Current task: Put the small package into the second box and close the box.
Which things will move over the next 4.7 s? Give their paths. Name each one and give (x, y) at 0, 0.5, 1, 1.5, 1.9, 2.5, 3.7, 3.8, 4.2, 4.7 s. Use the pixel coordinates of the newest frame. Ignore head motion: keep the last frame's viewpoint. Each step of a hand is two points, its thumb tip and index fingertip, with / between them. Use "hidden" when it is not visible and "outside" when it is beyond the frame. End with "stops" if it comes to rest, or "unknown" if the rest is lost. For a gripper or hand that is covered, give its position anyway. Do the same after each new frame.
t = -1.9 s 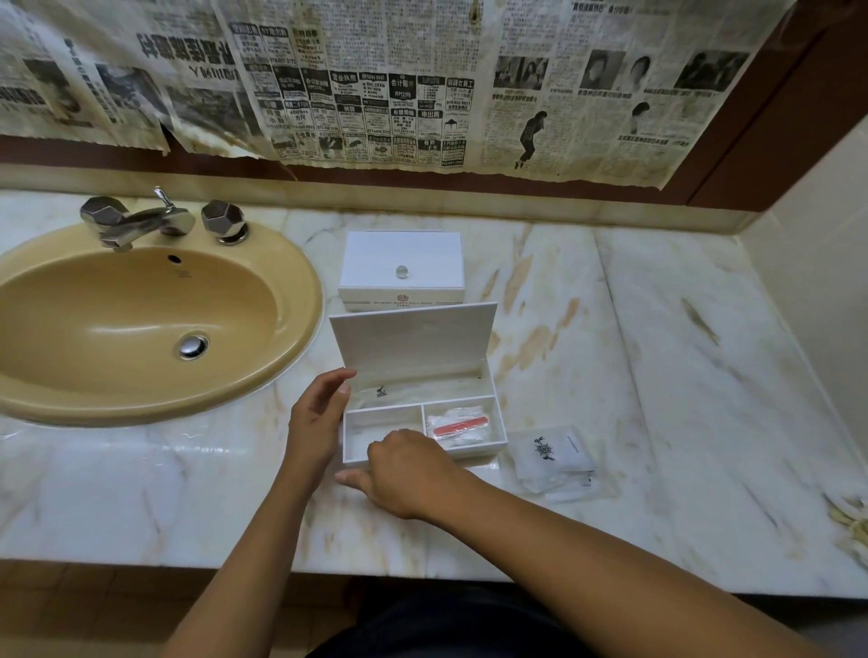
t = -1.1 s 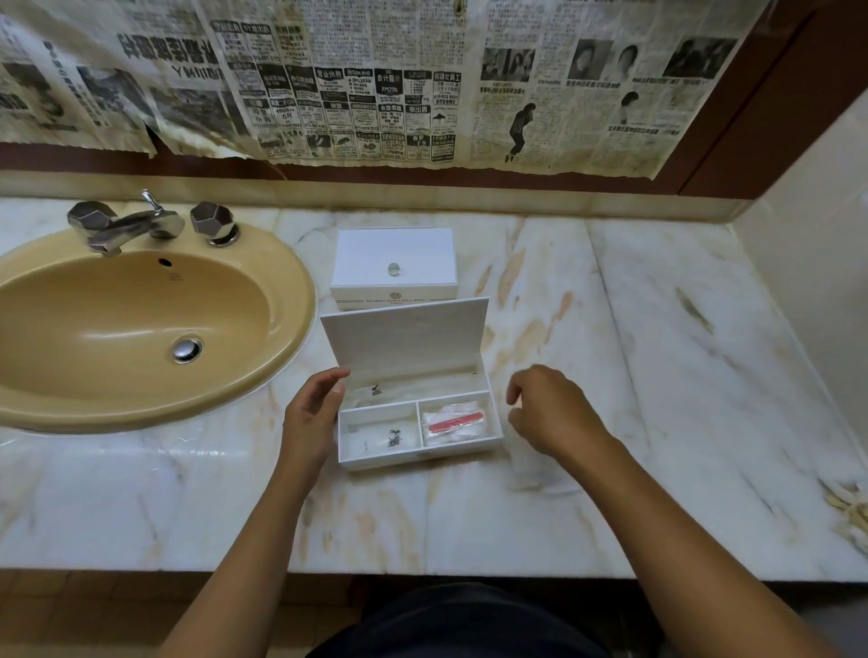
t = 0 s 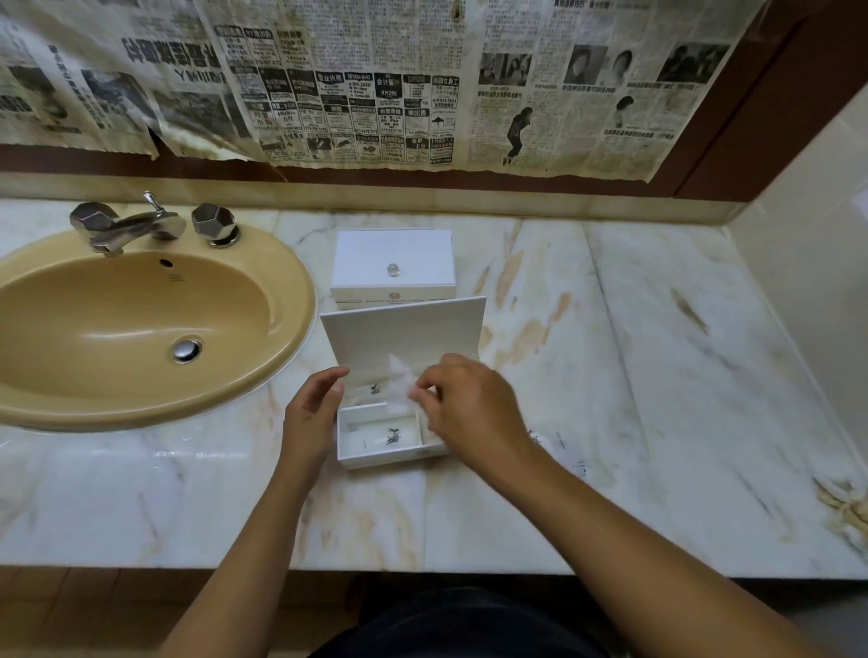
small clear packet with black logo: (403, 387) (353, 432) (353, 426) (372, 422) (373, 436) (373, 436) (373, 436) hidden hidden hidden
small clear packet with black logo: hidden (537, 445) (537, 445) (537, 445) (537, 445) (515, 452) (357, 418) (350, 430) (351, 432) (363, 425)
right hand: (412, 382)/(416, 388) (381, 419)/(379, 426) (332, 452)/(367, 450) (326, 479)/(369, 458) (378, 395)/(388, 385) (525, 450)/(513, 419) (357, 385)/(354, 386) (359, 404)/(358, 401) (368, 420)/(373, 422) (327, 469)/(364, 441)

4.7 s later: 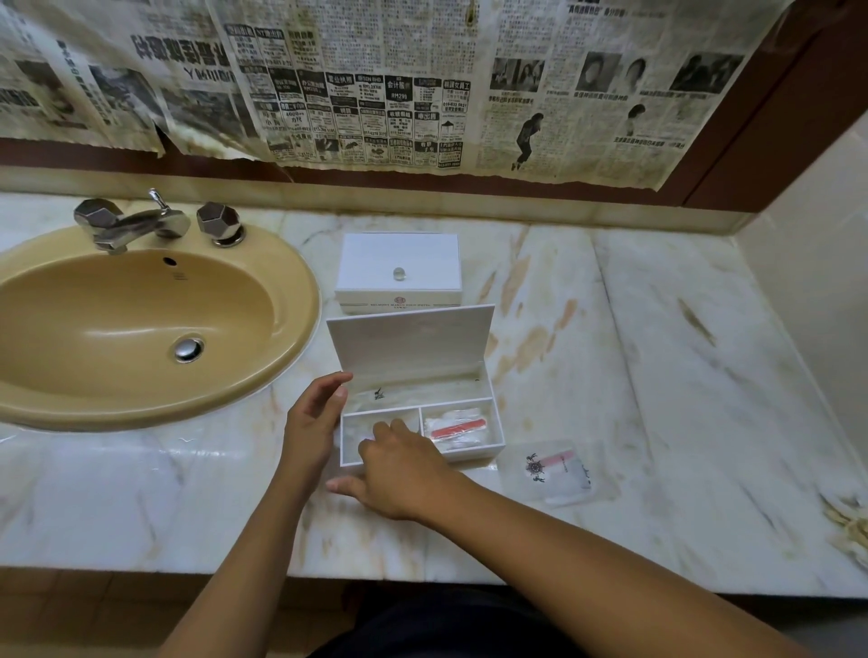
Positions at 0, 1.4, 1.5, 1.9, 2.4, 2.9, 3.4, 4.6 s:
clear packet with pink strip: (552, 471) hidden hidden (529, 414) (441, 385) (346, 431) (352, 437) hidden
right hand: (330, 476)/(366, 447) (528, 457)/(520, 445) (532, 451)/(523, 447) (528, 398)/(530, 403) (437, 357)/(449, 363) (355, 416)/(353, 413) (374, 429)/(371, 429) (331, 476)/(360, 441)

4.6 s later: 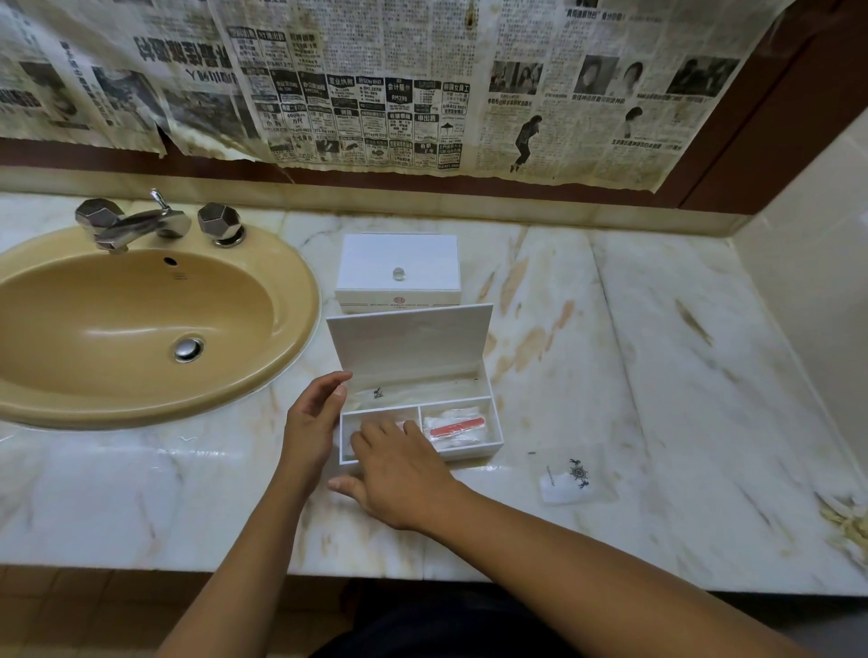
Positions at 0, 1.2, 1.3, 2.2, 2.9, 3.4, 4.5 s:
clear packet with white pad: (570, 478) hidden hidden (412, 407) (385, 417) (371, 422) (383, 434)
right hand: (331, 473)/(359, 439) (541, 462)/(535, 419) (544, 461)/(534, 420) (411, 363)/(400, 362) (352, 426)/(343, 408) (334, 471)/(367, 438) (384, 329)/(376, 310)

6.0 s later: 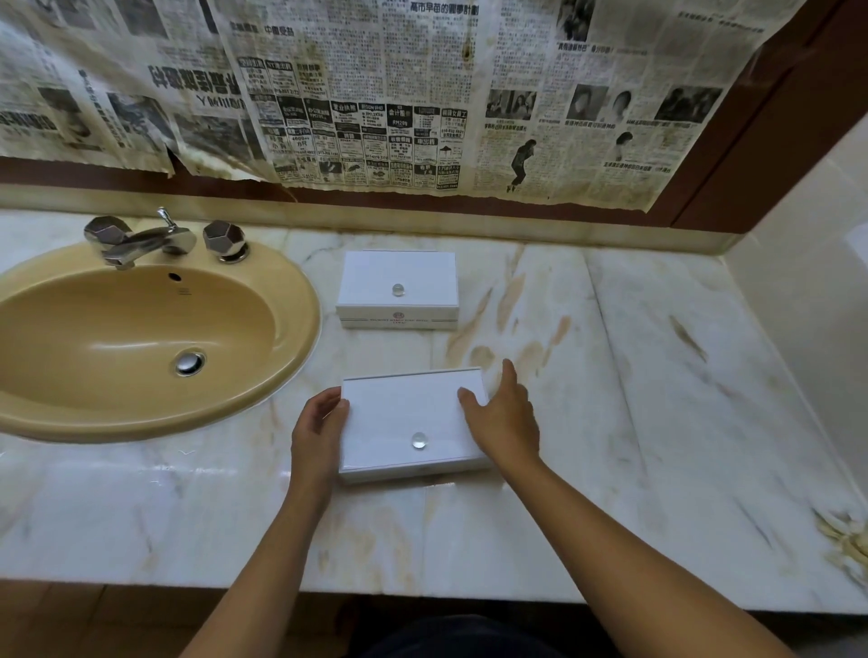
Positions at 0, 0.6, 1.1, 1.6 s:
white hinged-lid box: (414, 426) (494, 388) (553, 316) (539, 301)
left hand: (343, 403)/(344, 392) (431, 368)/(424, 348) (503, 297)/(500, 280) (492, 284)/(487, 270)
right hand: (466, 386)/(509, 359) (533, 356)/(566, 342) (590, 290)/(613, 287) (572, 275)/(595, 276)

